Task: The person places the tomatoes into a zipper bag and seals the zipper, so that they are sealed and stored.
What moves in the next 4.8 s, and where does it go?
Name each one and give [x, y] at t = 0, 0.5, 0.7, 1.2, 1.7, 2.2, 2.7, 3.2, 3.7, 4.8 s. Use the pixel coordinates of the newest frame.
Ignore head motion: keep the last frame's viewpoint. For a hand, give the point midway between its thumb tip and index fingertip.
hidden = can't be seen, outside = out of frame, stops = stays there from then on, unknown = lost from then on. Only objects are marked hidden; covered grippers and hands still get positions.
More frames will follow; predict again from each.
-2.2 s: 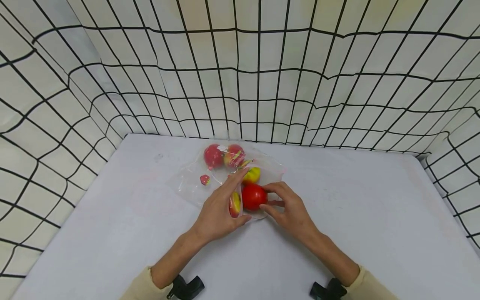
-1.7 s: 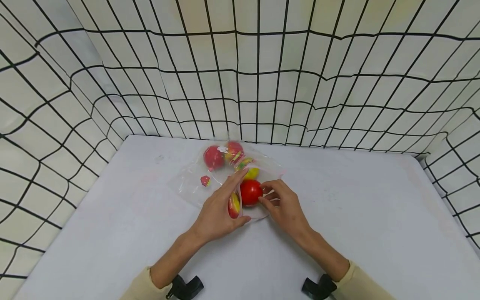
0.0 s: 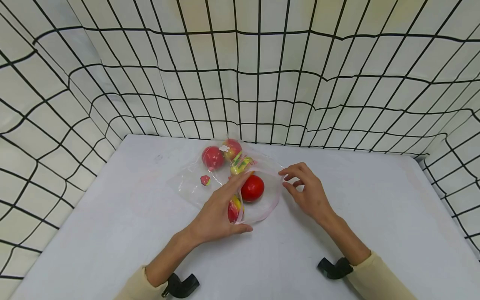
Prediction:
clear plastic zipper bag: [229, 180] [230, 181] [231, 181] [233, 179] [236, 175] [238, 173] [241, 171] stops
left hand: [243, 201] [243, 208] [241, 208] [232, 206] [226, 207] [224, 203] [221, 198] [220, 197] [221, 196] [226, 198]
right hand: [272, 180] [274, 179] [277, 180] [281, 181] [283, 182] [288, 183] [290, 183] [292, 184] [293, 185] [268, 193]

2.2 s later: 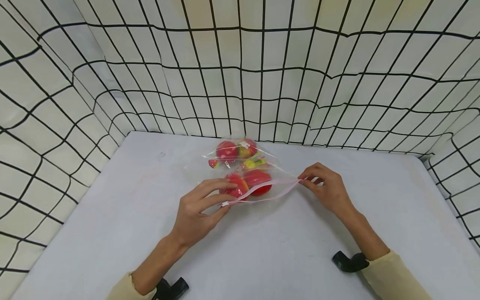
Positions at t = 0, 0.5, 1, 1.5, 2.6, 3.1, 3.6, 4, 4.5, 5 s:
right hand: [290, 182] [292, 182] [294, 182] [295, 183] [271, 191] [272, 189] [274, 187] [273, 187] [257, 193] [249, 196]

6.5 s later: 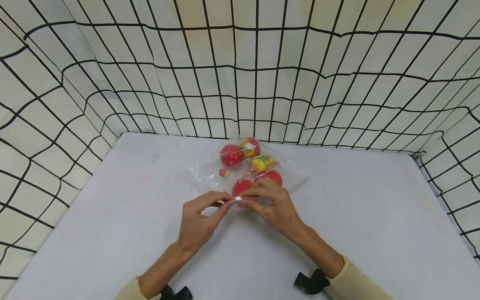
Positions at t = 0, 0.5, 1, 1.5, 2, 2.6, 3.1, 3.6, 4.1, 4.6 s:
left hand: [225, 201] [226, 202] [227, 202] [226, 203] [225, 202] [225, 203] [225, 202] [225, 202] [234, 205] [234, 206]
right hand: [232, 201] [233, 201] [236, 200] [238, 200] [241, 200] [244, 200] [246, 199] [247, 199] [247, 202] [245, 204]

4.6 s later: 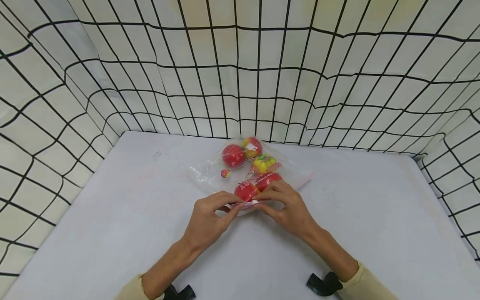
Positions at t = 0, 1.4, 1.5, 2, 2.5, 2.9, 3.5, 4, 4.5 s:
right hand: [246, 203] [251, 203] [251, 203] [254, 202] [256, 201] [258, 201] [259, 202] [262, 200] [264, 199]

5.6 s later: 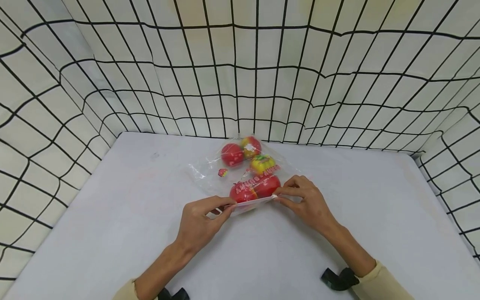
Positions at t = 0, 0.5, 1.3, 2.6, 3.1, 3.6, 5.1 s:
right hand: [266, 198] [268, 197] [270, 195] [274, 195] [275, 194] [278, 192] [283, 188]

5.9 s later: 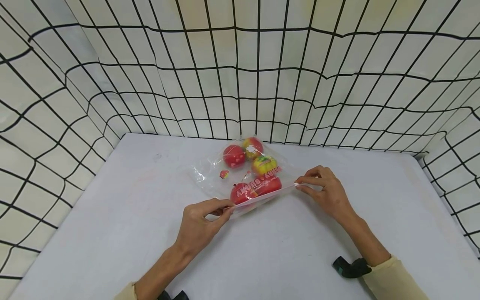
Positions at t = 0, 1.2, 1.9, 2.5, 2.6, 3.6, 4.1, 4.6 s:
clear plastic zipper bag: [246, 175] [246, 175] [246, 176] [246, 176] [246, 176] [248, 178] [252, 180] [256, 182]
left hand: [225, 208] [225, 208] [225, 208] [225, 208] [225, 209] [236, 214] [252, 220] [248, 207]
right hand: [289, 187] [295, 183] [298, 181] [301, 179] [302, 179] [295, 181] [281, 192] [285, 188]

